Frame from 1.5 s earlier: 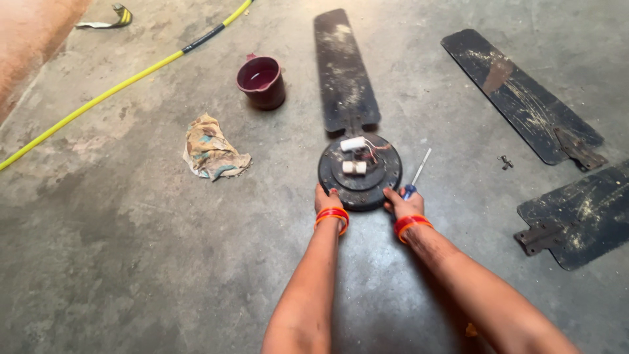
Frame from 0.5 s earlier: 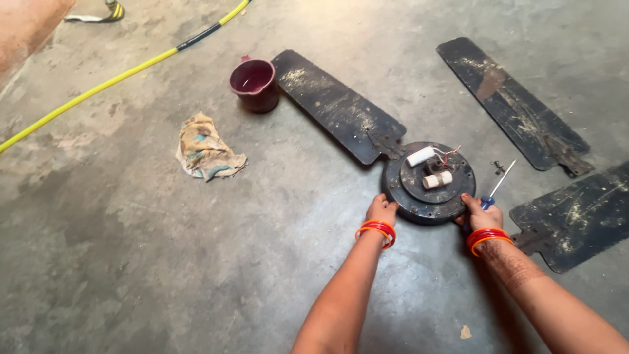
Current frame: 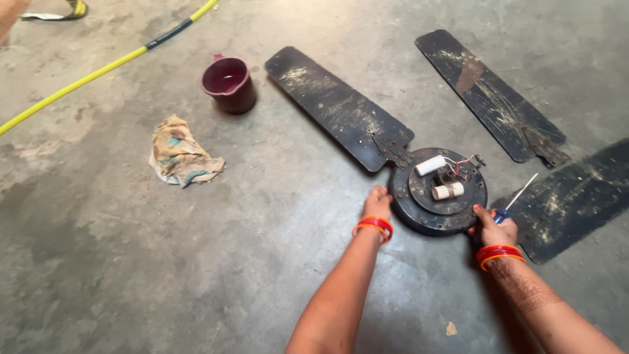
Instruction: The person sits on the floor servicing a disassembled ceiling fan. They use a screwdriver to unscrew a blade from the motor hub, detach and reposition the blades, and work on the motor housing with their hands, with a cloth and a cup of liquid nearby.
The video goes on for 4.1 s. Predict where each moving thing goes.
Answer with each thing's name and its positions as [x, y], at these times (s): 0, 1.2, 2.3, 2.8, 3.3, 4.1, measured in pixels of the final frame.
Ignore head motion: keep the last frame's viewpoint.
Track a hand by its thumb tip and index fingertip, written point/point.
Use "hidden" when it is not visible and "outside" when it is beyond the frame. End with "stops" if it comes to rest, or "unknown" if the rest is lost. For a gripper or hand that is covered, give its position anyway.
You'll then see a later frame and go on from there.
black ceiling fan motor with one attached blade: [438, 189] [467, 181] [429, 185] [429, 187] [411, 182] [428, 186]
blue-handled screwdriver: [509, 206] [538, 165] [459, 175] [415, 198] [388, 199] [394, 205]
left hand: [391, 186]/[381, 171] [386, 193]/[392, 201] [347, 229]/[345, 227] [383, 223]/[390, 215] [346, 235]/[359, 223] [344, 211]/[354, 198]
right hand: [473, 197]/[485, 207] [507, 163]/[518, 177] [463, 189]/[469, 178] [418, 212]/[426, 198] [388, 211]/[398, 196] [391, 220]/[406, 209]

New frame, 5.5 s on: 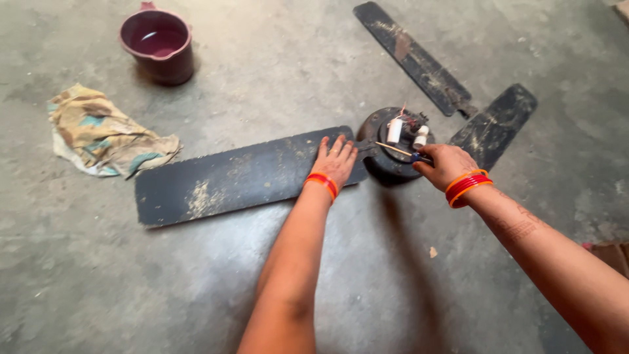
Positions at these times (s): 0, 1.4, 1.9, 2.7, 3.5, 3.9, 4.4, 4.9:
blue-handled screwdriver: [409, 153] [397, 136] [396, 134] [374, 128] [399, 134] [394, 132] [398, 132] [403, 129]
left hand: [348, 162]/[359, 140] [338, 183]/[359, 152] [356, 166]/[361, 147] [353, 163]/[359, 143] [355, 164]/[358, 147] [356, 166]/[357, 150] [354, 163]/[357, 150] [357, 159]/[360, 137]
right hand: [415, 166]/[418, 150] [404, 139]/[414, 134] [403, 136]/[414, 130] [377, 122]/[382, 122] [401, 132]/[422, 142] [402, 135]/[409, 127] [418, 143]/[405, 121] [432, 122]/[408, 117]

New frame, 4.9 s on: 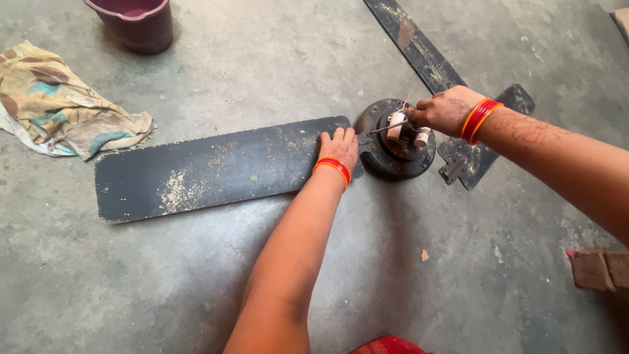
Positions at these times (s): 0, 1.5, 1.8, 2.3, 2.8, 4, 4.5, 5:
blue-handled screwdriver: [401, 124] [384, 126] [388, 124] [394, 131] [391, 135] [414, 144] [398, 133] [392, 130]
left hand: [349, 152]/[354, 129] [347, 173]/[350, 134] [350, 184]/[351, 131] [359, 196]/[355, 144] [361, 201]/[358, 146] [347, 180]/[360, 129] [350, 184]/[362, 129] [353, 190]/[363, 127]
right hand: [432, 118]/[407, 111] [394, 128]/[404, 121] [395, 128]/[402, 119] [399, 128]/[416, 132] [422, 129]/[405, 120] [417, 151]/[435, 152] [404, 140]/[418, 138] [398, 130]/[413, 127]

